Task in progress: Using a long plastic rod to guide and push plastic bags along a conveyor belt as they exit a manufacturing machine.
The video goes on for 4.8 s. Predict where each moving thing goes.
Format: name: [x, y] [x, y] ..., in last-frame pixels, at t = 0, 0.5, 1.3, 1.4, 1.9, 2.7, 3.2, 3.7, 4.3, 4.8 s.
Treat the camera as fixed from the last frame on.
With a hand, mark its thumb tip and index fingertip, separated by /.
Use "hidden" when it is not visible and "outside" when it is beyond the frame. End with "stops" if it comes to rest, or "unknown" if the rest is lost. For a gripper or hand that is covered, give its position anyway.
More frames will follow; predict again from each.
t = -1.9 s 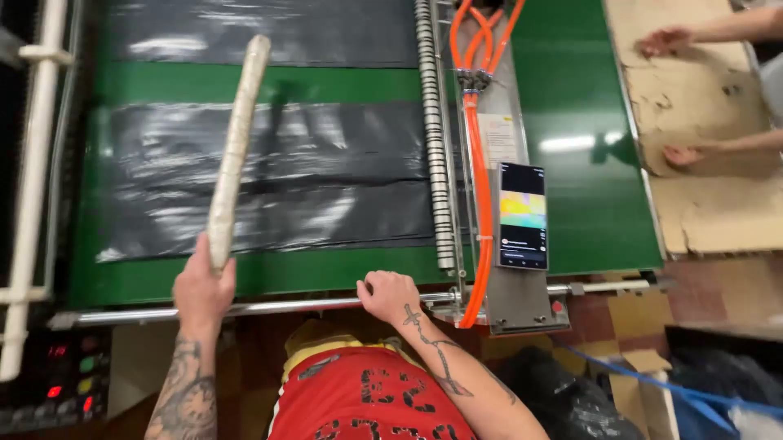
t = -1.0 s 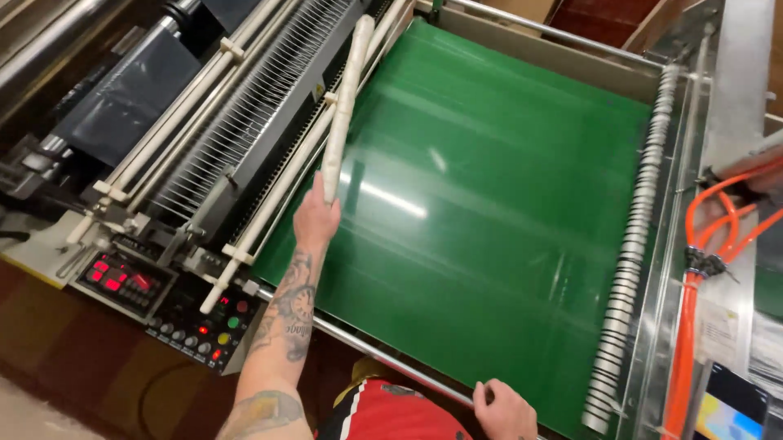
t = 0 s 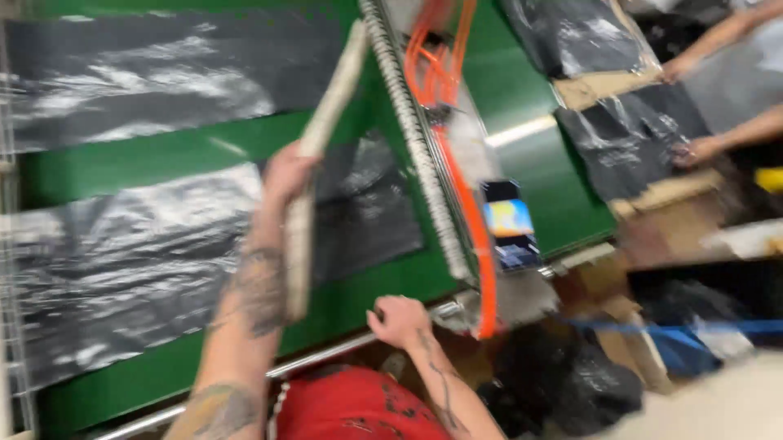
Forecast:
long white plastic rod: [306, 153] [212, 313] [28, 246] [51, 211] [280, 128] [158, 347] [40, 286] [335, 136] [157, 328] [66, 313]
left hand: [323, 158]/[310, 143] [236, 344]/[195, 326] [65, 253]/[13, 246] [75, 217]/[31, 208] [292, 128]/[268, 120] [189, 367]/[145, 359] [75, 296]/[11, 295] [348, 156]/[330, 140] [188, 343]/[144, 330] [101, 330]/[37, 324]
right hand: [369, 314]/[385, 318] [372, 312]/[374, 288] [360, 294]/[359, 264] [361, 292]/[359, 261] [377, 303]/[377, 284] [367, 314]/[368, 281] [367, 309]/[367, 281] [364, 302]/[366, 283] [372, 298]/[373, 277] [375, 305]/[377, 279]

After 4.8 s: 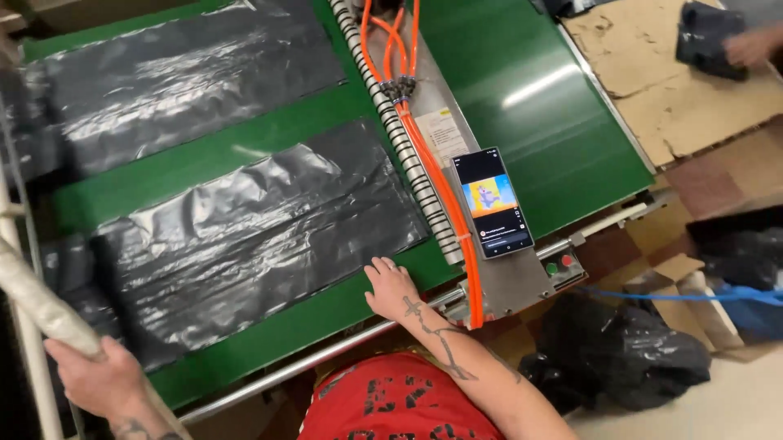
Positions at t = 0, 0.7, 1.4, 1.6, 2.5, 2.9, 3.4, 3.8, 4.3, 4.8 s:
long white plastic rod: [71, 330] [324, 167] [127, 384] [88, 388] [326, 154] [187, 291] [76, 324] [270, 169] [269, 206] [107, 289]
left hand: [105, 341]/[47, 342] [332, 185]/[314, 163] [149, 379]/[100, 393] [102, 381]/[47, 390] [334, 151]/[320, 134] [205, 306]/[171, 289] [105, 327]/[56, 325] [279, 176]/[271, 162] [271, 206]/[274, 194] outside
right hand: [366, 293]/[367, 267] [362, 289]/[365, 269] [480, 270]/[498, 248] [483, 273]/[506, 236] [463, 255]/[497, 198] [470, 260]/[499, 202] [476, 258]/[506, 222] [440, 361]/[441, 366] [357, 353]/[367, 310] [266, 377]/[271, 365]

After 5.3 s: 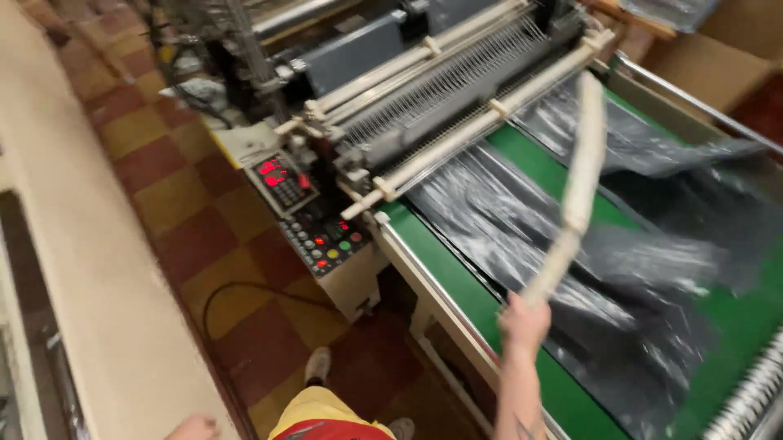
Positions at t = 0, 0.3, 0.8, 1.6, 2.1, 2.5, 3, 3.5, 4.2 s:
long white plastic rod: [579, 208] hidden hidden [594, 231] [638, 301] [602, 271] [508, 147] [615, 252] [606, 260]
left hand: [232, 408]/[226, 415] [251, 364]/[248, 358] [200, 368]/[205, 372] [228, 342]/[230, 344] [398, 263]/[399, 243] [417, 279]/[437, 252] [411, 278]/[414, 257] [408, 276]/[415, 252] [434, 241]/[437, 213]

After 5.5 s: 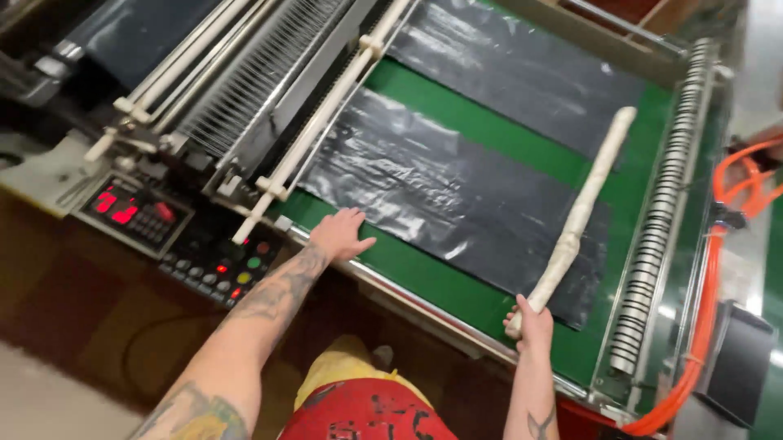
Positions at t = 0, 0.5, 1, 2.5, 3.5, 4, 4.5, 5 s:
long white plastic rod: [575, 227] [506, 187] [429, 131] [351, 210] [496, 144] [524, 165] [480, 171] [421, 179]
left hand: [375, 240]/[360, 222] [366, 229]/[352, 234] [361, 228]/[352, 228] [356, 236]/[340, 218] [500, 153]/[498, 147] [523, 173]/[520, 170] [546, 240]/[546, 231] [415, 222]/[406, 196]
right hand: [519, 296]/[524, 303] [459, 288]/[472, 283] [412, 248]/[426, 244] [468, 337]/[489, 345] [455, 317]/[488, 333] [563, 327]/[576, 338] [691, 331]/[748, 347] [703, 361]/[746, 358]

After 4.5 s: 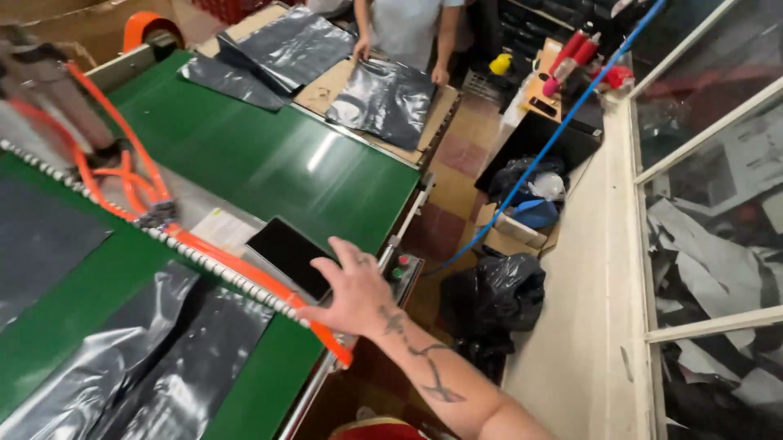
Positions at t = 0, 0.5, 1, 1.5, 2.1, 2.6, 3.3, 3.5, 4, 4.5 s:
long white plastic rod: outside outside outside [81, 370] outside outside [148, 416] outside outside outside
left hand: [193, 364]/[182, 358] outside outside [91, 377]/[84, 361] outside outside [156, 429]/[119, 420] outside outside outside
right hand: [293, 317]/[314, 263] [324, 303]/[323, 266] [340, 404]/[344, 380] outside [242, 427]/[236, 397] [254, 416]/[245, 394] [245, 408]/[248, 400] [250, 412]/[239, 385] [256, 409]/[244, 384] [256, 409]/[250, 394]

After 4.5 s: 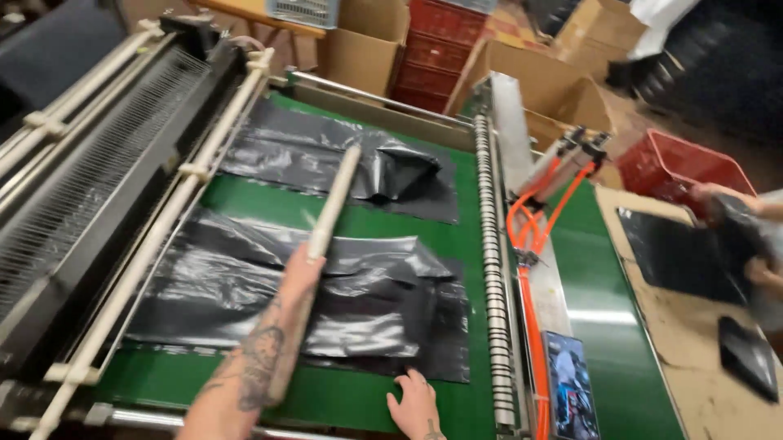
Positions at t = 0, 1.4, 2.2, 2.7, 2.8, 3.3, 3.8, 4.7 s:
long white plastic rod: [316, 254] [183, 294] [262, 319] [187, 320] [190, 321] [297, 264] [296, 323] [163, 244]
left hand: [322, 258]/[316, 248] [190, 314]/[176, 288] [260, 346]/[254, 311] [199, 343]/[172, 319] [200, 341]/[175, 317] [306, 269]/[295, 257] [292, 346]/[289, 314] [177, 261]/[150, 237]
right hand: [389, 393]/[395, 380] [387, 377]/[393, 360] [372, 392]/[386, 369] [381, 387]/[392, 368] [381, 387]/[393, 367] [381, 389]/[389, 371] [378, 386]/[383, 371] [375, 393]/[383, 373]

